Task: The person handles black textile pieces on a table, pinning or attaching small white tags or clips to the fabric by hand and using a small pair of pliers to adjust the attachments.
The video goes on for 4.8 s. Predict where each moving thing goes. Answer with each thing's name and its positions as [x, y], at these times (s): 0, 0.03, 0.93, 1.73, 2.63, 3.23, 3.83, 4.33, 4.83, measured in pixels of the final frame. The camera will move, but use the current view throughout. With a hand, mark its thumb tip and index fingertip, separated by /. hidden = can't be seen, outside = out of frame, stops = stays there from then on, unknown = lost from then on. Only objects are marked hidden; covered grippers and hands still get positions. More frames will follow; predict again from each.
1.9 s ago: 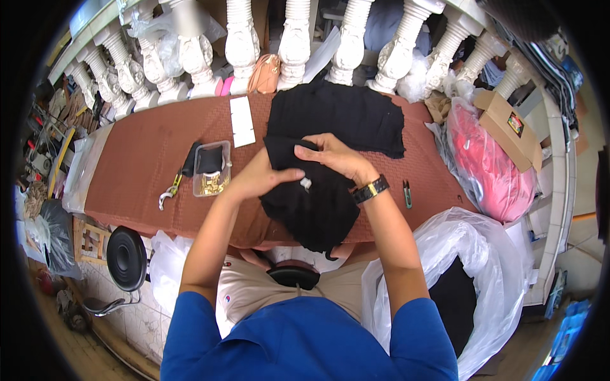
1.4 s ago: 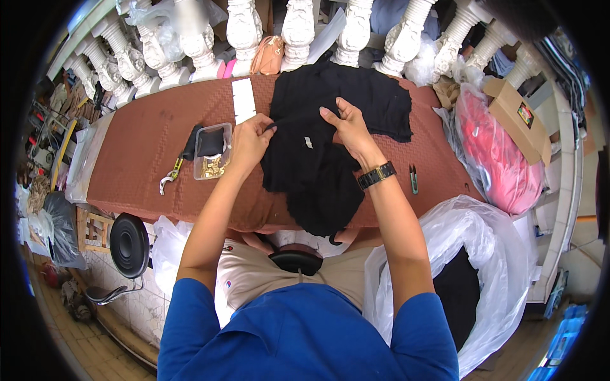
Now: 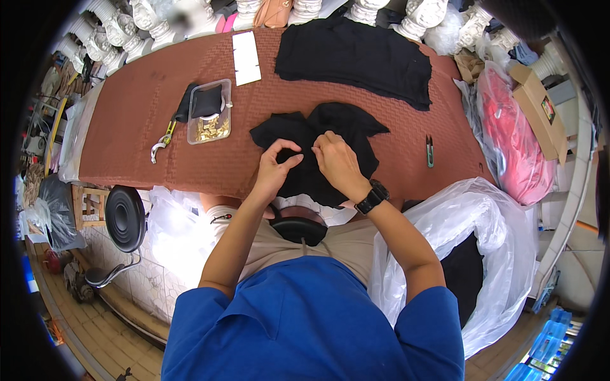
black garment with small tag: [319, 143] [320, 143] [323, 140] [344, 119] stops
left hand: [300, 155]/[301, 149] [302, 158]/[302, 151] [304, 156]/[305, 146] [314, 147]/[306, 136] [311, 131]/[316, 114] [307, 133]/[310, 115] [299, 117]/[299, 110] [306, 118]/[305, 109] [308, 121]/[305, 110]
right hand: [318, 150]/[320, 146] [319, 149]/[320, 145] [313, 149]/[315, 147] [243, 185]/[246, 180] [239, 220]/[242, 216] [244, 216]/[244, 211] [300, 137]/[301, 132] [314, 131]/[312, 128] [315, 133]/[313, 127]

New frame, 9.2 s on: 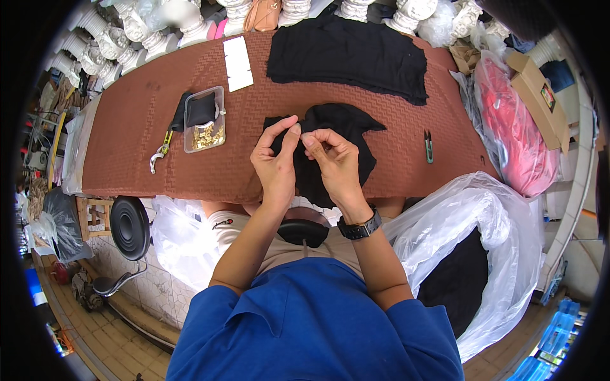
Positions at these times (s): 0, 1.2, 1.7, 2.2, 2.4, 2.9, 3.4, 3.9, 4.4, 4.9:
left hand: [295, 127]/[295, 118] [286, 132]/[286, 118] [285, 137]/[285, 117] [294, 134]/[288, 117] [308, 134]/[290, 115] [311, 138]/[290, 117] [307, 136]/[289, 117] [301, 133]/[276, 115] [306, 136]/[282, 117] [316, 156]/[298, 132]
right hand: [305, 138]/[302, 137] [324, 124]/[339, 119] [305, 140]/[310, 140] [328, 135]/[329, 131] [331, 125]/[334, 125] [326, 123]/[329, 122] [322, 131]/[326, 131] [309, 148]/[314, 146] [314, 130]/[314, 126] [348, 56]/[343, 66]

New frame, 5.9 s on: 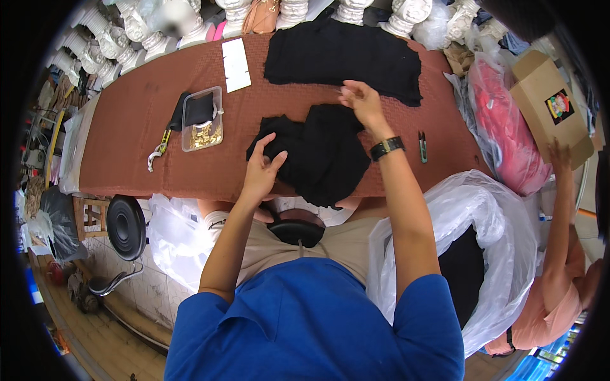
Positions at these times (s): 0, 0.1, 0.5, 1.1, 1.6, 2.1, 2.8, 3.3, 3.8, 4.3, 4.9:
green thread snips: [422, 147] [422, 147] [411, 134] [396, 118] [303, 149] [290, 174] [294, 172] [296, 172] [300, 172] [301, 173] hidden
left hand: [284, 155]/[274, 140] [269, 162]/[258, 144] [307, 135]/[300, 133] [288, 132]/[287, 137] [274, 142]/[279, 145] [281, 146]/[286, 150] [284, 150]/[291, 152] [287, 151]/[294, 154] [288, 149]/[295, 154] [290, 149]/[296, 153] [279, 142]/[282, 142]
right hand: [345, 85]/[344, 82] [362, 99]/[368, 89] [412, 143]/[424, 142] [395, 115]/[393, 117] [314, 132]/[299, 149] [297, 157]/[285, 174] [299, 155]/[290, 170] [299, 153]/[292, 169] [304, 151]/[295, 167] [303, 151]/[296, 167] [396, 130]/[408, 123]

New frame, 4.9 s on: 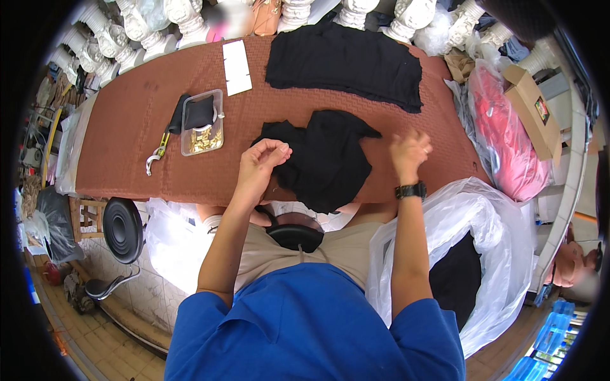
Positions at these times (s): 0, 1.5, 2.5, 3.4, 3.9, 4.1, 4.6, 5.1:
sewing needle with black thread: hidden hidden [294, 140] [293, 143] [300, 149] [306, 144] hidden hidden
left hand: [286, 146]/[288, 146] [288, 156]/[295, 128] [287, 144]/[285, 141] [286, 141]/[284, 139] [294, 143]/[292, 142] [301, 147]/[298, 145] [298, 140]/[297, 129] [292, 140]/[290, 136]
right hand: [400, 138]/[413, 131] [296, 148]/[289, 140] [301, 140]/[299, 138] [300, 147]/[301, 144] [306, 153]/[307, 152] [310, 145]/[311, 146] [300, 138]/[300, 138] [297, 136]/[296, 130]

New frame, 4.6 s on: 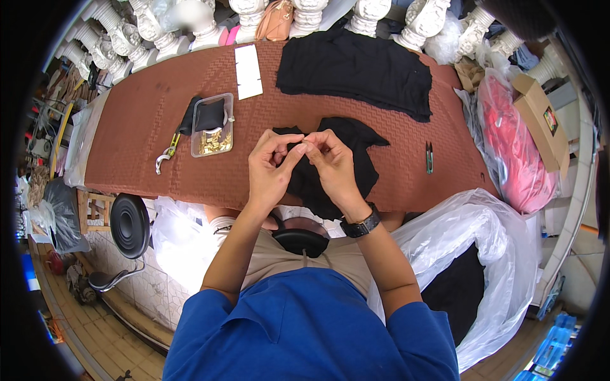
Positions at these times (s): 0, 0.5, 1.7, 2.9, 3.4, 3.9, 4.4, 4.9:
black garment with small tag: [310, 176] [310, 176] [310, 176] [310, 176] [331, 157] [345, 118] [358, 105] [344, 132]
left hand: [301, 148]/[301, 137] [295, 147]/[294, 143] [204, 177]/[202, 178] [274, 144]/[269, 148] [275, 126]/[281, 124] [233, 83]/[265, 80] [254, 44]/[266, 49] [246, 137]/[238, 145]
right hand: [303, 145]/[303, 145] [299, 144]/[299, 138] [207, 111]/[204, 105] [374, 157]/[371, 158] [376, 130]/[367, 130] [457, 89]/[444, 81] [470, 74]/[462, 70] [408, 142]/[416, 134]

